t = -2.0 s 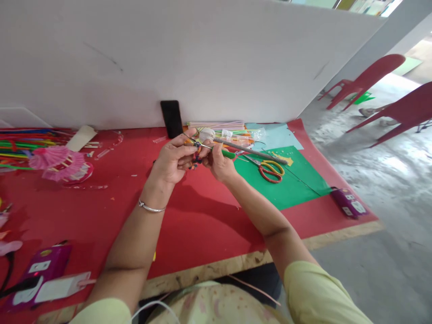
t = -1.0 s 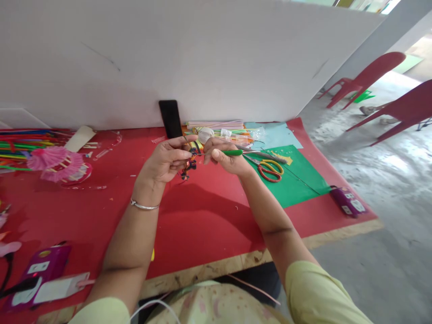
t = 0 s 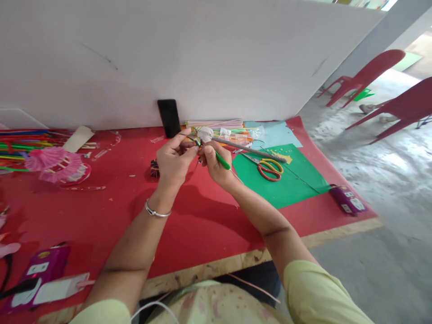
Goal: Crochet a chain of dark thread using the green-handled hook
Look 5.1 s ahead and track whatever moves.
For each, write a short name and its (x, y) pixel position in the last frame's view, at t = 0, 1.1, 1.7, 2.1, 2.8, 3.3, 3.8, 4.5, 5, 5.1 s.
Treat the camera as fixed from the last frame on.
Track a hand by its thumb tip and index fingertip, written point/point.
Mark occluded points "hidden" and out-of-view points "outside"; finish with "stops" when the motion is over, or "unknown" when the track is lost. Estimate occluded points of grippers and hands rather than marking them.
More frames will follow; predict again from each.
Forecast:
green-handled hook: (222, 160) (234, 148) (221, 167) (217, 170) (226, 152) (226, 154) (221, 152) (225, 159) (219, 160) (218, 161)
yellow and black craft piece with dark thread chain: (197, 147) (201, 157) (197, 150) (194, 151) (191, 154) (192, 150) stops
left hand: (199, 146)/(192, 133) (197, 163)/(204, 149) (195, 154)/(197, 141) (191, 156)/(196, 143) (188, 153)/(192, 138) (186, 151)/(189, 136) (191, 150)/(192, 131) (195, 151)/(190, 129) (196, 142)/(190, 131) (198, 144)/(191, 132)
right hand: (206, 145)/(203, 158) (207, 151)/(208, 169) (199, 156)/(201, 161) (196, 168)/(195, 157) (205, 142)/(202, 164) (202, 143)/(199, 162) (208, 131)/(200, 160) (204, 150)/(198, 158) (201, 147)/(199, 156) (201, 149)/(198, 157)

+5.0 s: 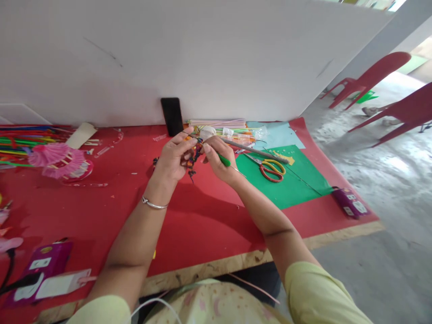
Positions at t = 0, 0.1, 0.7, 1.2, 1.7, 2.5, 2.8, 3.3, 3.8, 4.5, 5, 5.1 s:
green-handled hook: (223, 159) (222, 160) (225, 157) (227, 158) (225, 157) (227, 155) (230, 157) (218, 149) (225, 152) (222, 150) (226, 152) (226, 153)
yellow and black craft piece with dark thread chain: (195, 149) (197, 150) (198, 150) (200, 149) (198, 144) (196, 151) (195, 152) (199, 141) (197, 151) (199, 151) (194, 152) (193, 152)
left hand: (200, 141)/(194, 130) (202, 143)/(195, 130) (203, 143)/(192, 126) (203, 146)/(197, 134) (204, 141)/(191, 122) (194, 149)/(196, 135) (191, 152)/(196, 141) (200, 145)/(193, 124) (196, 145)/(197, 133) (202, 148)/(199, 136) (191, 148)/(194, 135) (190, 148)/(194, 135)
right hand: (205, 145)/(203, 155) (205, 148)/(202, 156) (208, 143)/(199, 149) (207, 149)/(201, 153) (213, 138)/(202, 147) (208, 162)/(201, 153) (210, 165)/(204, 161) (223, 127)/(204, 149) (214, 147)/(206, 154) (220, 134)/(205, 152) (213, 149)/(206, 156) (209, 152)/(204, 156)

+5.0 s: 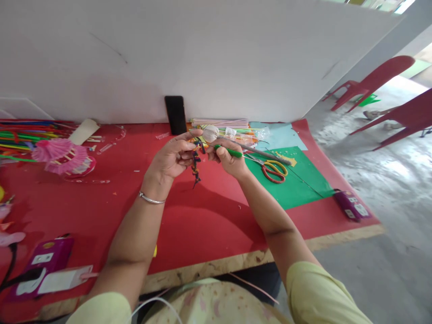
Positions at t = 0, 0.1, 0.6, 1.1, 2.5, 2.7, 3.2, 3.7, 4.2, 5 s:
green-handled hook: (230, 151) (230, 152) (228, 147) (228, 147) (216, 130) (217, 129) (218, 130) (218, 130) (221, 132) (223, 135)
yellow and black craft piece with dark thread chain: (198, 151) (197, 151) (201, 148) (202, 147) (203, 146) (203, 146) (203, 146) stops
left hand: (195, 147)/(199, 134) (194, 147)/(198, 134) (206, 147)/(200, 132) (206, 142)/(200, 132) (202, 139)/(194, 136) (202, 139)/(194, 136) (203, 139)/(195, 137) (204, 138)/(195, 138) (203, 142)/(197, 138) (203, 143)/(199, 139)
right hand: (218, 148)/(210, 155) (214, 151)/(208, 155) (219, 136)/(205, 149) (226, 128)/(207, 151) (205, 149)/(204, 142) (205, 146)/(205, 150) (206, 144)/(206, 149) (207, 145)/(207, 148) (208, 145)/(208, 148) (207, 142)/(210, 153)

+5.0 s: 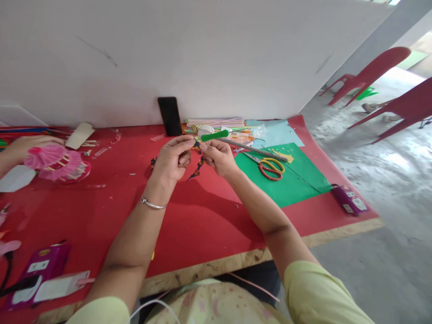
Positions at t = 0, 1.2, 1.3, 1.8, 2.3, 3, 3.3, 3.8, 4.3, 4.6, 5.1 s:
green-handled hook: (215, 135) (216, 146) (217, 146) (220, 151) (223, 147) (227, 147) (228, 148) (227, 152) (219, 149) stops
left hand: (196, 144)/(191, 140) (198, 144)/(192, 131) (197, 142)/(190, 127) (194, 141)/(188, 126) (196, 152)/(194, 131) (196, 153)/(198, 137) (196, 152)/(196, 135) (196, 152)/(196, 135) (198, 151)/(196, 136) (197, 154)/(197, 133) (198, 156)/(197, 133)
right hand: (199, 143)/(204, 153) (209, 136)/(205, 152) (206, 137)/(203, 152) (206, 139)/(201, 152) (212, 144)/(209, 150) (212, 146)/(205, 151) (212, 144)/(206, 155) (208, 146)/(204, 158) (208, 138)/(207, 154) (211, 132)/(208, 152) (214, 140)/(210, 155)

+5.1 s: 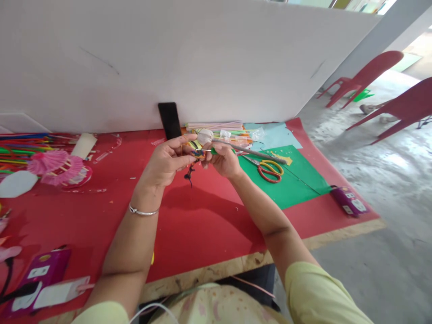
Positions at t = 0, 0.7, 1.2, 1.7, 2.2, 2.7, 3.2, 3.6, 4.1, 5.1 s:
right hand: (213, 144)/(209, 159) (214, 142)/(210, 157) (212, 141)/(212, 157) (215, 145)/(212, 158) (216, 147)/(213, 159) (216, 145)/(213, 159) (215, 143)/(212, 158) (200, 156)/(208, 155) (199, 156)/(206, 151) (206, 147)/(206, 149)

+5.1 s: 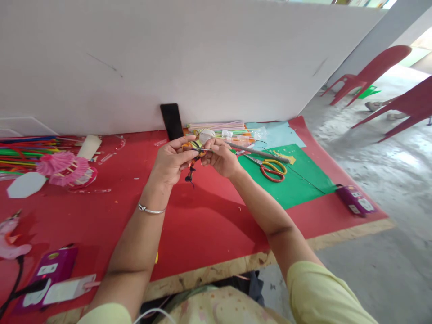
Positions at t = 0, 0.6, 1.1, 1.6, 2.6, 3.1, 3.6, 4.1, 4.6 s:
green-handled hook: (221, 151) (223, 152) (226, 151) (231, 150) (233, 149) (214, 167) (212, 167) (226, 154) (224, 156)
left hand: (200, 153)/(196, 139) (198, 152)/(196, 141) (201, 157)/(199, 142) (200, 159)/(201, 145) (201, 156)/(198, 143) (195, 148)/(188, 136) (188, 155)/(189, 142) (191, 157)/(193, 144) (197, 152)/(193, 137)
right hand: (208, 146)/(208, 149) (207, 146)/(211, 150) (209, 149)/(211, 153) (208, 153)/(208, 157) (209, 151)/(210, 158) (200, 155)/(198, 157) (197, 163)/(194, 161) (203, 152)/(200, 164) (203, 143)/(200, 157)

